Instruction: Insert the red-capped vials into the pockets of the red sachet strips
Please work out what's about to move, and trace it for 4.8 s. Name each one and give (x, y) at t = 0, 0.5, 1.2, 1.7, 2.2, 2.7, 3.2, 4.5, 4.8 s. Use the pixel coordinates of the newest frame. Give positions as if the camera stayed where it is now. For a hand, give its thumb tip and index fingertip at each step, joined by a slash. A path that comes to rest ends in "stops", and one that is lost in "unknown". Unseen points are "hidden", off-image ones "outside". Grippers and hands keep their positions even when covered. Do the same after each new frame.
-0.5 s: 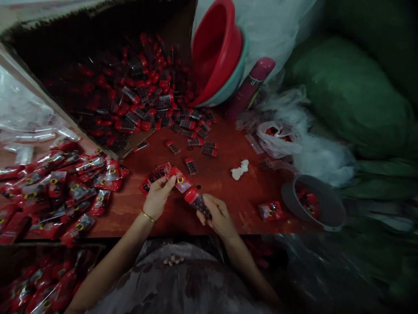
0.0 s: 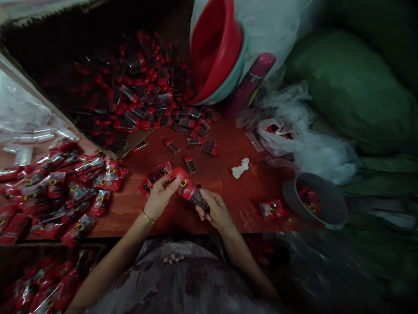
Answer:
red printed sachet: (182, 182) (175, 175) (128, 170) hidden hidden hidden hidden hidden hidden
red-capped vial: (195, 196) (183, 188) (128, 170) hidden hidden hidden hidden hidden hidden
red-capped vial: (191, 165) (191, 165) (191, 165) (190, 172) (192, 174) (192, 174) (192, 174) (179, 187) (182, 184)
left hand: (182, 181)/(183, 179) (183, 182)/(183, 183) (135, 170)/(139, 173) (170, 177)/(171, 171) (172, 177)/(176, 167) (179, 177)/(177, 182) (167, 170)/(162, 174) (180, 179)/(180, 179) (179, 177)/(180, 179)
right hand: (201, 189)/(197, 202) (192, 183)/(187, 195) (177, 171)/(179, 172) (191, 178)/(193, 167) (176, 175)/(173, 177) (177, 178)/(176, 188) (189, 179)/(192, 169) (185, 186)/(183, 188) (184, 186)/(183, 185)

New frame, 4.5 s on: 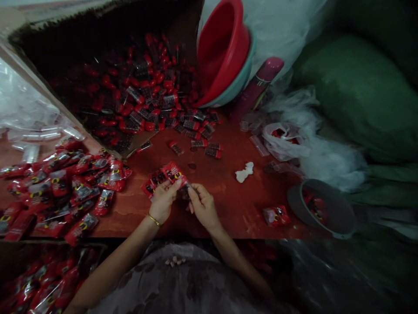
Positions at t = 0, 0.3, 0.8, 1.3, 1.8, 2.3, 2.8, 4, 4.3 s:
red printed sachet: (174, 175) (177, 174) (171, 171) (157, 175) hidden hidden hidden hidden hidden
red-capped vial: (184, 189) (187, 187) (180, 182) (160, 179) hidden hidden hidden hidden hidden
red printed sachet: hidden hidden hidden hidden hidden (171, 176) (173, 171) (173, 178) (181, 187)
red-capped vial: (199, 143) (199, 143) (199, 143) (199, 143) (199, 143) (187, 180) (195, 178) (199, 201) (193, 204)
red-capped vial: (214, 152) (214, 152) (214, 152) (214, 152) (212, 165) (211, 180) (218, 184) stops
left hand: (184, 182)/(184, 182) (184, 180)/(184, 181) (177, 174)/(180, 181) (167, 180)/(169, 184) (148, 170)/(148, 165) (169, 178)/(170, 174) (170, 180)/(169, 173) (170, 178)/(168, 184) (179, 187)/(178, 187)
right hand: (189, 189)/(187, 190) (188, 189)/(186, 188) (182, 190)/(180, 187) (168, 180)/(174, 181) (194, 166)/(195, 154) (188, 188)/(186, 181) (178, 176)/(174, 184) (196, 206)/(193, 200) (191, 206)/(190, 210)

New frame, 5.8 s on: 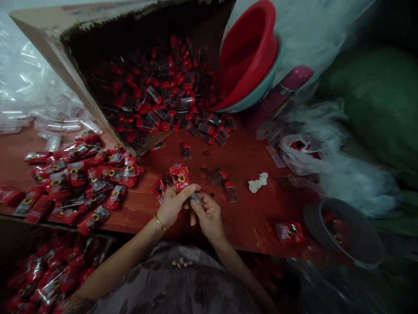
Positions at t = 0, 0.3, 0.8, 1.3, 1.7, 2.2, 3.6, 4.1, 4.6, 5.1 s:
red printed sachet: (182, 179) (184, 174) (188, 178) (200, 186) (194, 171) (191, 174) (166, 178) hidden hidden hidden
red-capped vial: (191, 193) (193, 190) (191, 185) (197, 200) (200, 194) (201, 190) (175, 184) hidden hidden hidden
red printed sachet: hidden hidden hidden hidden hidden hidden hidden hidden (182, 179) (193, 178)
red-capped vial: (231, 191) (231, 191) (231, 191) (231, 191) (231, 191) (231, 191) (231, 191) (232, 191) (214, 192) (217, 190)
left hand: (196, 186)/(200, 188) (190, 179)/(196, 184) (195, 187)/(196, 187) (204, 200)/(202, 206) (193, 180)/(202, 182) (200, 186)/(203, 187) (171, 182)/(174, 195) (112, 156)/(128, 157) (182, 181)/(184, 178) (190, 180)/(194, 175)
right hand: (192, 199)/(192, 202) (192, 197)/(193, 199) (200, 196)/(197, 188) (217, 183)/(216, 178) (202, 196)/(200, 209) (202, 199)/(202, 209) (175, 190)/(180, 203) (229, 190)/(234, 184) (210, 190)/(210, 185) (194, 186)/(193, 177)

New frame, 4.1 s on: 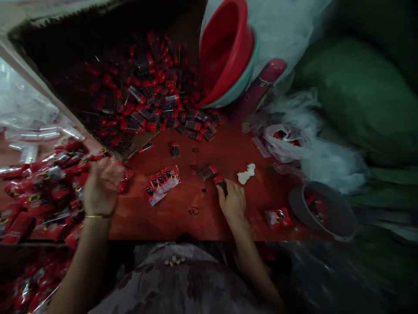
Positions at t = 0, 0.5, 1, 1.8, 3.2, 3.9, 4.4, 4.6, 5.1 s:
red printed sachet: hidden (172, 179) (181, 177) (174, 178) (186, 186) (176, 180) (183, 177) (183, 179) (179, 181)
red-capped vial: (221, 185) (203, 188) (206, 186) (206, 186) (201, 202) (193, 195) (194, 192) (194, 191) (189, 192)
left hand: (93, 163)/(111, 162) (172, 181)/(174, 177) (178, 179)/(182, 173) (174, 178)/(168, 183) (187, 186)/(188, 184) (190, 186)/(191, 184) (188, 185)/(193, 187) (189, 190)/(193, 191) (187, 186)/(193, 188)
right hand: (219, 185)/(222, 178) (200, 187)/(199, 181) (183, 184)/(181, 176) (198, 184)/(199, 178) (202, 208)/(202, 212) (191, 201)/(192, 208) (190, 200)/(189, 205) (191, 197)/(190, 202) (187, 195)/(184, 195)

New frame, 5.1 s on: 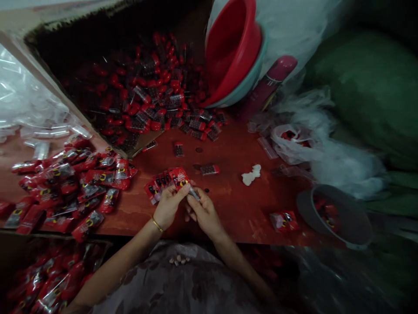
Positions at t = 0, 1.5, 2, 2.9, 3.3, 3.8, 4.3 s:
red printed sachet: hidden (176, 178) (176, 173) (191, 172) (193, 175) (194, 171) (191, 171)
red-capped vial: (210, 169) (205, 184) (212, 178) stops
left hand: (190, 185)/(196, 187) (177, 182)/(178, 172) (178, 180)/(181, 175) (183, 176)/(181, 177) (178, 171)/(174, 163) (182, 175)/(181, 174) (191, 173)/(190, 175)
right hand: (189, 194)/(186, 195) (198, 190)/(199, 183) (187, 187)/(189, 178) (200, 175)/(194, 184) (202, 174)/(197, 185) (203, 172)/(195, 180) (200, 175)/(193, 179)

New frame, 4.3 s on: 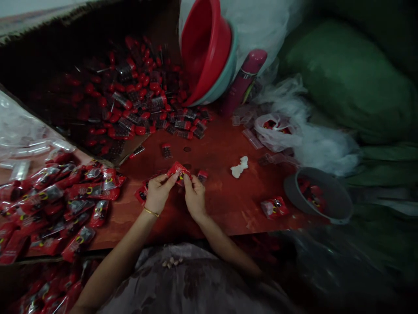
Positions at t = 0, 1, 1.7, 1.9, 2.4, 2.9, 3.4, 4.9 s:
red printed sachet: (178, 173) (173, 180) (178, 183) (175, 179) (176, 183) (154, 182) (143, 183) hidden
red-capped vial: (202, 177) (201, 191) (194, 195) (193, 194) (187, 190) (163, 188) (150, 188) hidden
left hand: (177, 175)/(178, 177) (168, 175)/(169, 178) (177, 182)/(177, 179) (183, 187)/(180, 187) (184, 186)/(183, 187) (163, 187)/(163, 189) (151, 189)/(156, 187) (51, 186)/(78, 176)
right hand: (187, 175)/(181, 181) (202, 199)/(201, 186) (196, 204)/(194, 189) (194, 203)/(194, 187) (187, 198)/(188, 185) (167, 196)/(167, 186) (152, 199)/(152, 183) (163, 156)/(161, 149)

